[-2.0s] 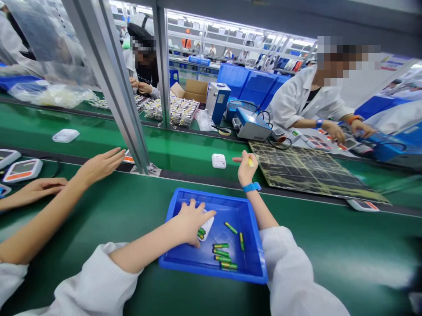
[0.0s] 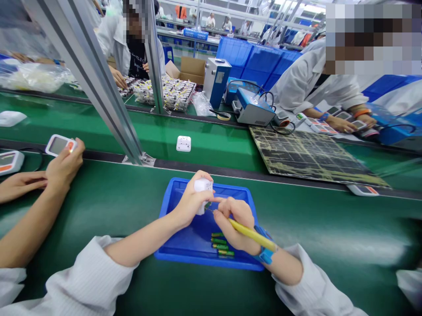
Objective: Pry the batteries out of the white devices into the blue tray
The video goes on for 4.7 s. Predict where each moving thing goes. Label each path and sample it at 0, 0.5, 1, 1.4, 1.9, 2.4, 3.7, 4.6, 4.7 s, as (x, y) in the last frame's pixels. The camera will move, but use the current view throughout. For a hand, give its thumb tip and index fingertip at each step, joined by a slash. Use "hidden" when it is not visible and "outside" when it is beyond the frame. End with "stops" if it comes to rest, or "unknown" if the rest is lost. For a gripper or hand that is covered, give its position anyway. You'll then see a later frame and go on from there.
white plastic device: (203, 193) (205, 200) (205, 199) (206, 196) (210, 193) (230, 144) (197, 143) stops
white plastic device: (61, 146) (61, 146) (61, 146) (61, 146) (61, 146) (61, 146) (214, 207) (209, 200) (209, 200)
yellow screwdriver: (249, 233) (262, 208) (262, 229) (243, 200) (232, 216) (235, 145) (261, 190) (258, 219) (258, 224)
left hand: (213, 199)/(210, 182) (208, 203)/(211, 185) (204, 201)/(208, 182) (207, 206)/(210, 185) unknown
right hand: (216, 212)/(228, 223) (231, 202)/(243, 209) (227, 212)/(241, 222) (227, 202)/(238, 200) (211, 223)/(226, 211) (225, 142)/(236, 142) (258, 175)/(254, 186) (223, 205)/(237, 219) (222, 207)/(236, 221)

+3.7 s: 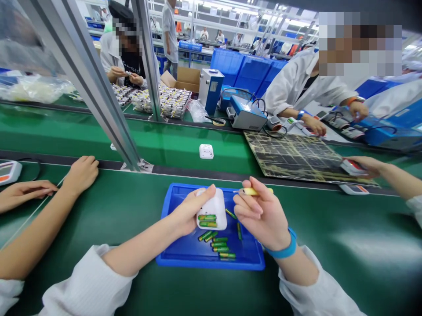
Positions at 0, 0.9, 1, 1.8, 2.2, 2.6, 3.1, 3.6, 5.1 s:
white plastic device: (211, 210) (206, 203) (206, 203) (202, 208) (203, 207) (201, 205) (203, 202) (203, 192) (195, 149)
yellow screwdriver: (253, 191) (253, 220) (253, 224) (259, 222) (260, 225) (254, 211) (248, 199) (224, 214) (237, 179)
left hand: (218, 184)/(214, 197) (208, 201)/(211, 185) (208, 202)/(211, 186) (204, 206)/(208, 192) (201, 204)/(209, 191) (197, 204)/(206, 189) (201, 204)/(206, 185) (220, 202)/(205, 180) (208, 235)/(221, 231)
right hand: (250, 178)/(247, 188) (219, 208)/(233, 221) (218, 210)/(232, 223) (230, 207)/(241, 221) (228, 211)/(242, 225) (223, 204)/(236, 213) (229, 196)/(237, 200) (203, 216)/(218, 203) (229, 168)/(230, 186)

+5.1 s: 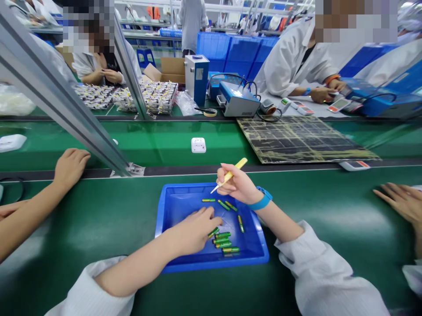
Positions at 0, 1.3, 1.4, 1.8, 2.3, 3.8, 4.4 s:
yellow screwdriver: (230, 174) (220, 197) (220, 197) (217, 207) (219, 217) (227, 220) (266, 214)
green battery: (208, 200) (214, 216) (213, 220) (214, 229) hidden hidden hidden
left hand: (207, 235)/(220, 228) (245, 283)/(255, 263) (241, 283)/(254, 261) (241, 282)/(253, 274) (236, 284)/(253, 264) (242, 280)/(250, 268) (230, 287)/(237, 267)
right hand: (220, 164)/(224, 182) (205, 194)/(220, 199) (205, 195)/(223, 197) (203, 211)/(221, 208) (209, 225)/(223, 219) (214, 223)/(227, 218) (253, 179)/(243, 196)

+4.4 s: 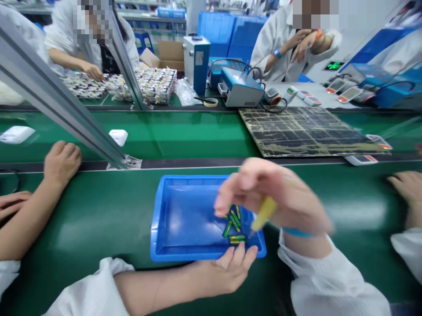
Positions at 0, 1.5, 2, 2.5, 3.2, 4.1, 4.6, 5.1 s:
yellow screwdriver: (265, 213) hidden hidden (247, 272) (229, 172) (223, 175) stops
left hand: (226, 278)/(233, 259) (61, 145)/(70, 140) (54, 156)/(69, 169) (226, 245)/(239, 248) (225, 261)/(238, 270) (241, 267)/(238, 256) (241, 271)/(240, 257) (241, 272)/(240, 258)

